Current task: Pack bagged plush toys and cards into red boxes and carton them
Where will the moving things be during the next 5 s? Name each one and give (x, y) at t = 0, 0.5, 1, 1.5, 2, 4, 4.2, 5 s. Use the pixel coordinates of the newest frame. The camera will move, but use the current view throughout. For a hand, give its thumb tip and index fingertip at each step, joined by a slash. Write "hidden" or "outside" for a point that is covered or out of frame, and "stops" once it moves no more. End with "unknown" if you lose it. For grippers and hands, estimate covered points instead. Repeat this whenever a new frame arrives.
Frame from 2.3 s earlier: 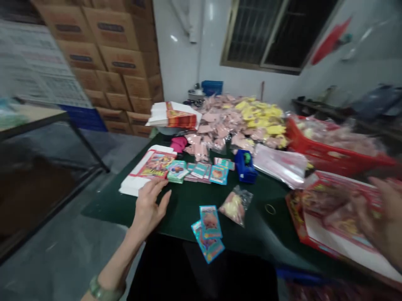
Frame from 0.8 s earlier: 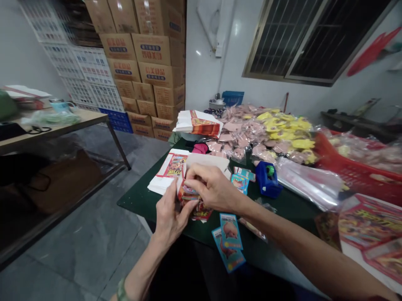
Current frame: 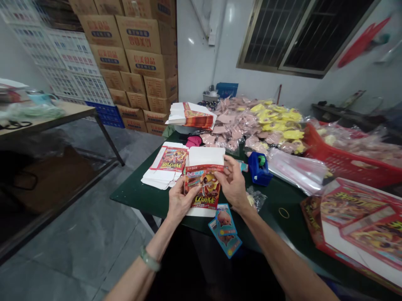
small red printed toy box: (203, 186) (204, 191) (202, 192) (203, 196) (202, 195) (200, 191) (200, 191) (202, 193)
left hand: (200, 186)/(195, 177) (188, 177)/(191, 178) (186, 181)/(191, 182) (195, 188)/(196, 186) (195, 197)/(202, 190) (195, 189)/(194, 181) (196, 188)/(190, 178) (201, 197)/(200, 184)
right hand: (215, 173)/(221, 160) (226, 183)/(219, 181) (224, 185)/(217, 182) (221, 190)/(218, 185) (225, 191)/(218, 185) unknown

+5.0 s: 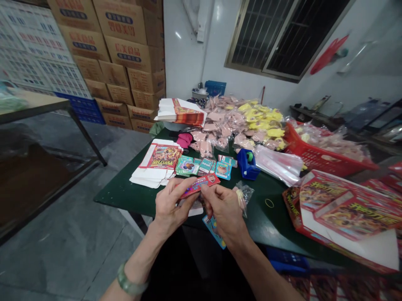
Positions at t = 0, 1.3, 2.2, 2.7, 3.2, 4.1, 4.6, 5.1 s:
small red printed toy box: (198, 189) (194, 189) (214, 230) (214, 223) (214, 217) (225, 227) (200, 215) (199, 205)
bagged yellow and pink plush toy: (242, 196) (236, 197) (260, 186) (240, 192) (240, 194) (243, 203) hidden hidden
left hand: (196, 193)/(197, 180) (188, 186)/(186, 171) (199, 226)/(201, 207) unknown
right hand: (202, 184)/(206, 203) (236, 192)/(242, 183) (236, 194)/(222, 195) (237, 193)/(245, 178) unknown

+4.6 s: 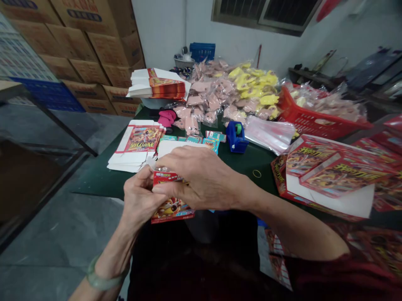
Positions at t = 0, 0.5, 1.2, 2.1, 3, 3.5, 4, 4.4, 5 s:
small red printed toy box: (173, 196) (171, 187) (135, 169) (142, 168) stops
bagged yellow and pink plush toy: hidden hidden (119, 152) (132, 150) stops
blue picture card: (201, 187) (201, 187) (201, 187) (220, 169) (221, 167) (220, 167) (224, 146) (222, 148) (216, 145)
blue picture card: (207, 203) (207, 203) (207, 203) (219, 175) (217, 173) (220, 177) stops
left hand: (176, 189)/(168, 176) (177, 182)/(165, 173) (139, 166)/(122, 155) (144, 165)/(129, 158) (142, 167)/(133, 162) stops
right hand: (158, 186)/(162, 177) (161, 192)/(156, 169) (208, 190)/(207, 179) (224, 180)/(223, 183) (223, 179)/(218, 175) (225, 173)/(222, 173) (223, 153)/(223, 153) (224, 154)/(224, 156) (206, 153)/(207, 147)

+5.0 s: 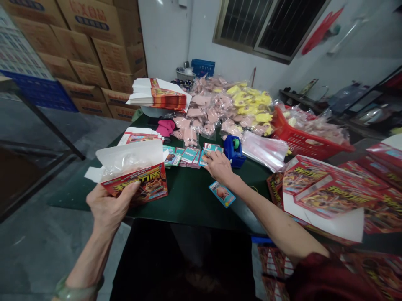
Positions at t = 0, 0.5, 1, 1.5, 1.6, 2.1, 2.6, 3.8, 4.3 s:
small red printed toy box: (136, 181) (138, 181) (138, 182) (144, 184) stops
bagged yellow and pink plush toy: (128, 165) (129, 165) (128, 165) (137, 168) (136, 167) (135, 165) (134, 164) (135, 172) (138, 170)
blue picture card: (215, 159) (210, 155) (210, 158) (224, 173) (225, 176) (222, 188) (245, 172) (189, 153) (190, 154)
orange and blue picture card: hidden hidden hidden (219, 172) (216, 178) (212, 195) (231, 212) stops
left hand: (136, 182)/(129, 177) (137, 183)/(130, 179) (137, 182)/(129, 179) (143, 183)/(136, 180) (144, 183)/(136, 179) (142, 183)/(135, 180) (142, 184)/(134, 181) (140, 188)/(134, 189) (141, 187)/(135, 187)
right hand: (204, 166)/(206, 159) (206, 164)/(204, 165) (210, 163)/(209, 165) (235, 178)/(229, 176) (233, 190)/(225, 188) (236, 205)/(227, 206) (250, 175)/(252, 181) (186, 163)/(188, 162) (191, 160)/(191, 165)

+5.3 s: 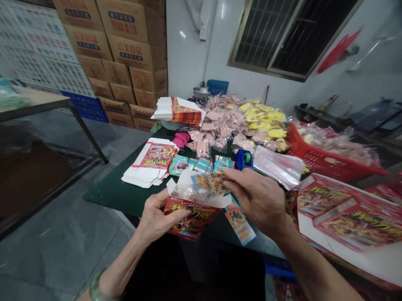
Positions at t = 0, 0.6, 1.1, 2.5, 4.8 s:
small red printed toy box: (193, 215) (191, 202) (189, 200) (187, 195) hidden
left hand: (188, 209)/(187, 200) (192, 207)/(186, 204) (184, 201)/(182, 194) (175, 182)/(176, 175) unknown
right hand: (230, 180)/(219, 171) (175, 225)/(183, 182) (171, 212)/(169, 193) (212, 190)/(206, 185) (295, 218)/(289, 221)

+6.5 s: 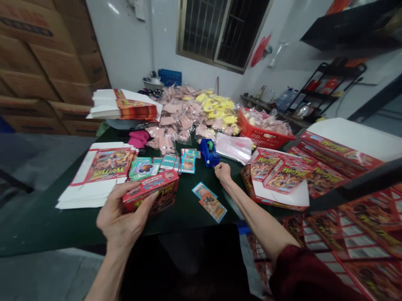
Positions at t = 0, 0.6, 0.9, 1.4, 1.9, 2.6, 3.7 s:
small red printed toy box: (153, 194) (147, 198) (147, 197) (151, 193) (216, 198) (310, 161) (265, 160)
left hand: (153, 192)/(138, 182) (154, 196)/(141, 187) (155, 198)/(145, 188) (150, 199)/(162, 180) (203, 196)/(195, 181) (303, 152)/(298, 146) (205, 166)/(204, 160)

